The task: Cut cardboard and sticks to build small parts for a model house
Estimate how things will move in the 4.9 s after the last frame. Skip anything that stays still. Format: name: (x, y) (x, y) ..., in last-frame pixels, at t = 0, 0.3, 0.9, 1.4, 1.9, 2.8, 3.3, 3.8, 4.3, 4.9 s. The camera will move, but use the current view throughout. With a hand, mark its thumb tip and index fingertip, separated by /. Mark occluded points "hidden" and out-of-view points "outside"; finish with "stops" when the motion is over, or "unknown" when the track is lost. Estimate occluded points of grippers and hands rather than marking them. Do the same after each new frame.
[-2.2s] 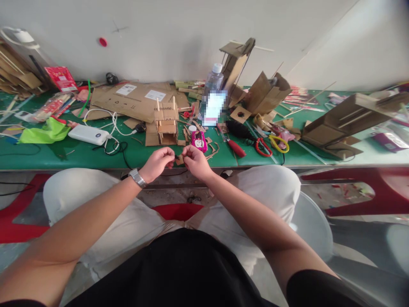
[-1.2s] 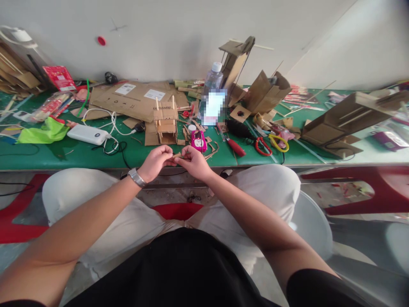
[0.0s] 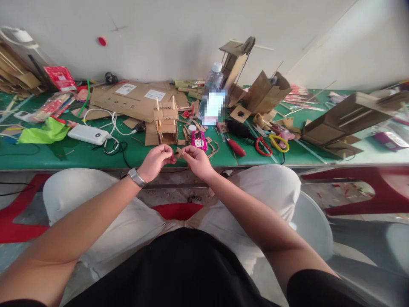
left hand: (173, 153)/(170, 154) (181, 163)/(178, 147) (183, 163)/(184, 153) (182, 163)/(182, 151) (181, 163)/(182, 151) (181, 162)/(183, 152) (177, 156)/(179, 154) (175, 152)/(173, 154) stops

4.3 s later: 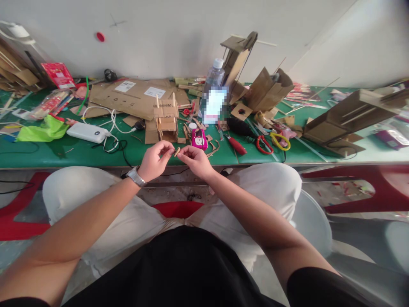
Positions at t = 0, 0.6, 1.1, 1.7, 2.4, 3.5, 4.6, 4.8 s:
left hand: (175, 149)/(173, 152) (175, 149)/(173, 151) (176, 151)/(173, 151) (176, 158)/(179, 147) (179, 158)/(181, 146) (176, 153)/(176, 154) (180, 156)/(178, 153) (181, 158)/(178, 155)

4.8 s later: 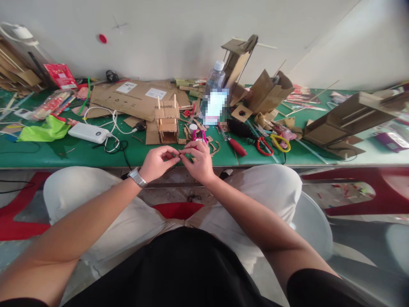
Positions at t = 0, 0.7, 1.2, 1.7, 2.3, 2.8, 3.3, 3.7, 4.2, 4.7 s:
left hand: (182, 159)/(178, 156) (181, 160)/(179, 156) (181, 158)/(179, 159) (178, 151)/(178, 154) (179, 159)/(175, 161) (177, 155)/(175, 157) (176, 155)/(174, 156) (179, 158)/(177, 160) stops

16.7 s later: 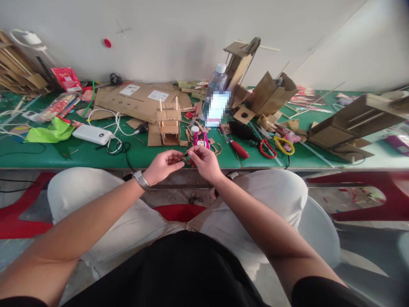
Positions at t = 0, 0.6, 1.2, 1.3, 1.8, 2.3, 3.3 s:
small brown cardboard piece: (185, 157) (183, 158) (180, 158) (179, 158) stops
left hand: (186, 164)/(183, 156) (185, 164)/(181, 157) (183, 164)/(178, 156) (183, 164)/(178, 156) (181, 162)/(176, 158) (181, 160)/(175, 158) (179, 157)/(174, 156)
right hand: (187, 151)/(188, 153) (185, 158)/(183, 153) (183, 165)/(178, 156) (182, 166)/(177, 156) (181, 161)/(179, 161) (184, 162)/(177, 160) (183, 160)/(183, 160)

